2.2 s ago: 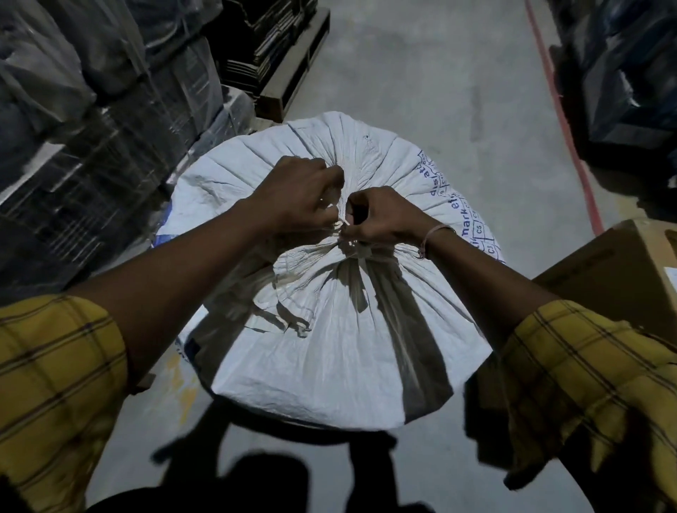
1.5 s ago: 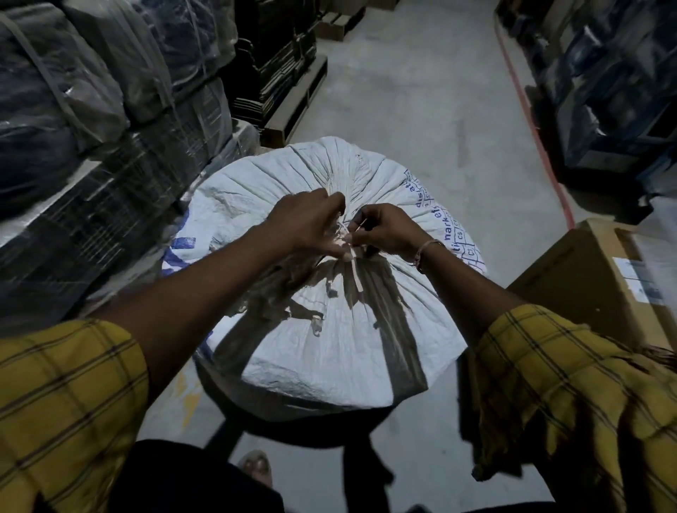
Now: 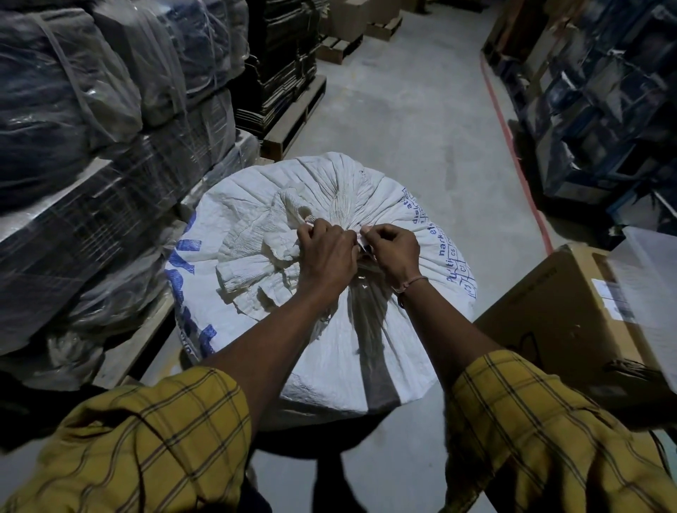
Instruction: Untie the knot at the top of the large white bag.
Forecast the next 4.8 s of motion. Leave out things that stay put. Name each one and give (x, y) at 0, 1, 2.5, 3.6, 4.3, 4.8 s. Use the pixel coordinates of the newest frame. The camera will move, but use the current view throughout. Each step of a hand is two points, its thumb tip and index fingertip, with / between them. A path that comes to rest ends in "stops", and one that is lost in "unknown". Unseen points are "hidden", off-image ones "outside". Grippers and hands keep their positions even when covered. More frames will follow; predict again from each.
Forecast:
large white woven sack: (323, 286) (316, 291) (321, 297) (322, 295) (318, 288) (339, 307)
thin white tie cord: (361, 241) (360, 240) (370, 256) (344, 268) (328, 266) (375, 274)
left hand: (353, 246)/(348, 247) (348, 251)/(343, 251) (313, 249)/(324, 239) (325, 281)/(318, 227) (310, 211)/(317, 205) (328, 228)/(330, 209)
right hand: (361, 227)/(363, 241) (362, 224)/(380, 227) (410, 241)/(413, 243) (363, 272)/(363, 258) (350, 269)/(343, 264) (403, 285)/(417, 288)

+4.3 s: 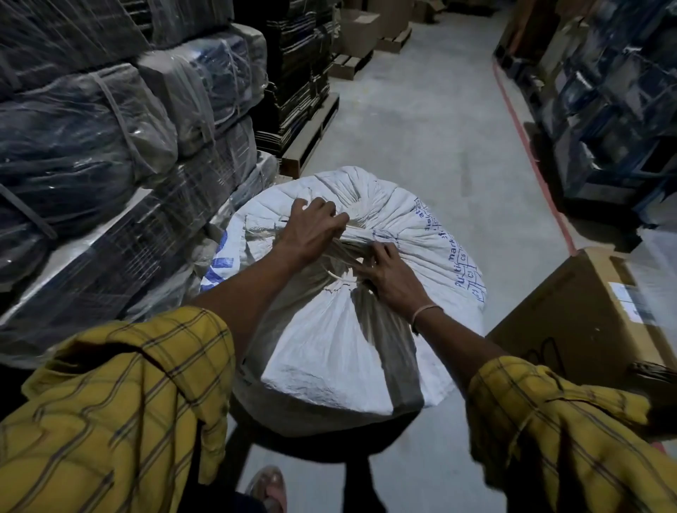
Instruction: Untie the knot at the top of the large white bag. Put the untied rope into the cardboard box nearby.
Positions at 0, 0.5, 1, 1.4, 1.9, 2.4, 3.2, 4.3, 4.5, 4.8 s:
large white woven sack: (338, 298) (355, 310) (357, 314) (344, 313) (351, 309) (345, 318) (349, 302) stops
thin white tie cord: (347, 277) (390, 284) (397, 290) (376, 290) (353, 304) (430, 269) (505, 213) (577, 242) (591, 259) (626, 289)
clear plastic lidded box: (658, 286) (658, 286) (658, 286) (658, 286) (658, 286) (658, 286) (658, 286) (658, 286) (658, 286) (671, 311)
left hand: (329, 227)/(335, 221) (346, 243)/(347, 225) (359, 258)/(354, 230) (339, 245)/(346, 226) (343, 204)/(356, 192) (368, 289)/(382, 254) (461, 251)/(446, 246) (591, 278)/(575, 268) (629, 287)/(598, 284) (671, 297)/(676, 302)
right hand: (368, 280)/(361, 275) (417, 293)/(431, 296) (430, 296)/(440, 301) (413, 294)/(414, 297) (387, 291)/(383, 299) (469, 275)/(463, 270) (542, 252)/(544, 255) outside outside outside

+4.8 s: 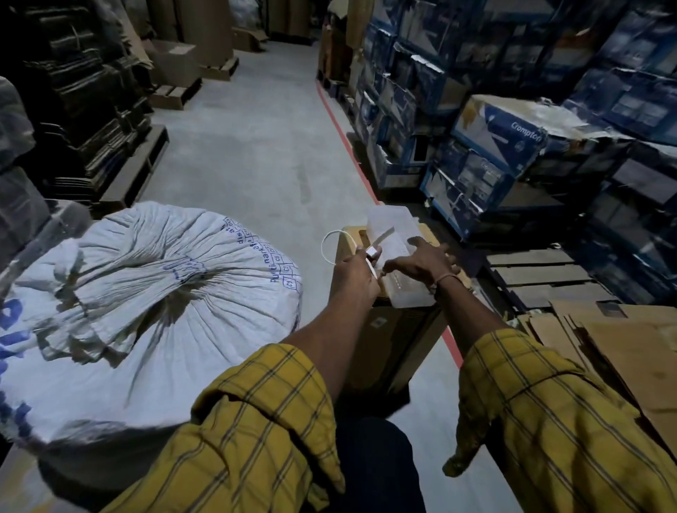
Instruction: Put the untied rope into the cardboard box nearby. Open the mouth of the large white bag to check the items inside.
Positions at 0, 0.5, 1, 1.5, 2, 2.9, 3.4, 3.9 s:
large white woven sack: (143, 330) (143, 330) (143, 330) (143, 330) (143, 330) (143, 330) (121, 334) (118, 332)
thin white tie cord: (344, 252) (358, 223) hidden hidden hidden hidden hidden hidden
clear plastic lidded box: (402, 257) (411, 257) (414, 260) (397, 255) (396, 257) (423, 247) stops
left hand: (368, 250)/(369, 252) (377, 229)/(359, 235) (414, 233)/(399, 238) (372, 245)/(370, 233) (379, 251)/(373, 242) (184, 272)/(177, 246) (31, 262)/(43, 242) (4, 272)/(17, 253)
right hand: (385, 267)/(412, 244) (429, 232)/(422, 239) (420, 232)/(412, 240) (382, 256)/(414, 239) (373, 271)/(407, 242) (206, 281)/(234, 240) (62, 300)/(121, 279) (59, 262)/(82, 247)

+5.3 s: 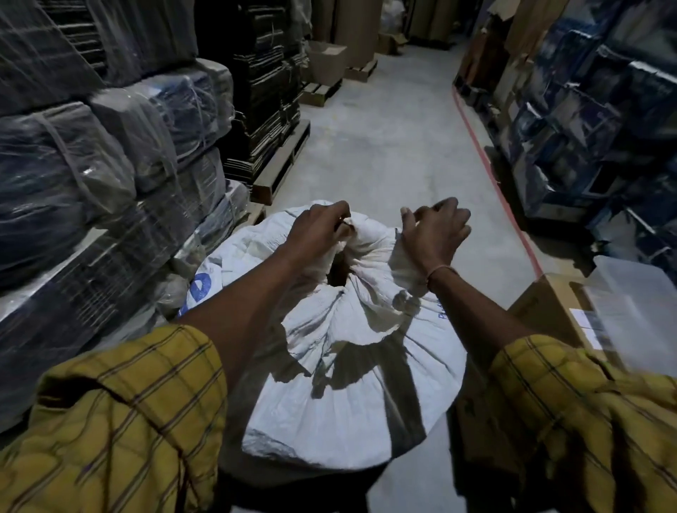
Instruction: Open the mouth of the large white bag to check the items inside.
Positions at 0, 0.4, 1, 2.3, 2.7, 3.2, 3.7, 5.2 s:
large white woven sack: (333, 338) (333, 334) (329, 332) (322, 338) (320, 334) (320, 339) (317, 340) (320, 333)
left hand: (346, 228)/(343, 222) (347, 205)/(339, 196) (346, 239)/(337, 210) (293, 258)/(305, 234) (302, 254)/(300, 214) (267, 254)/(287, 220) (303, 261)/(300, 239) (314, 249)/(332, 227)
right hand: (407, 211)/(415, 224) (343, 261)/(392, 242) (372, 236)/(365, 235) (356, 262)/(387, 244) (371, 264)/(380, 230) (422, 259)/(410, 254) (376, 267)/(372, 254) (392, 244)/(395, 225)

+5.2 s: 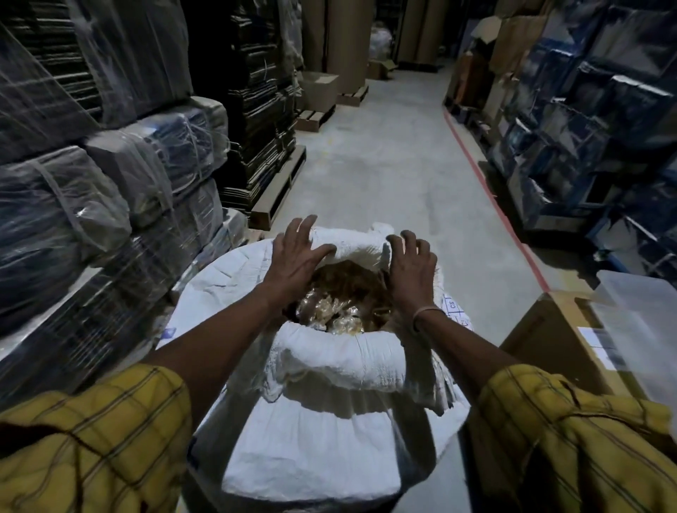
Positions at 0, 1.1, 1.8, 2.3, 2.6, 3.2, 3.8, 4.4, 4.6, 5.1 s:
large white woven sack: (320, 365) (316, 365) (318, 373) (325, 381) (323, 383) (322, 379) (321, 369) (313, 378) (318, 377) (318, 374)
left hand: (310, 277)/(327, 254) (308, 259)/(302, 233) (289, 305)/(284, 274) unknown
right hand: (389, 268)/(391, 249) (390, 244)/(403, 248) (387, 300)/(405, 279) (437, 303)/(421, 273) (434, 315)/(429, 269) (416, 309)/(422, 259) (415, 313)/(401, 247) (412, 285)/(415, 259) (386, 302)/(379, 283) (455, 305)/(446, 267)

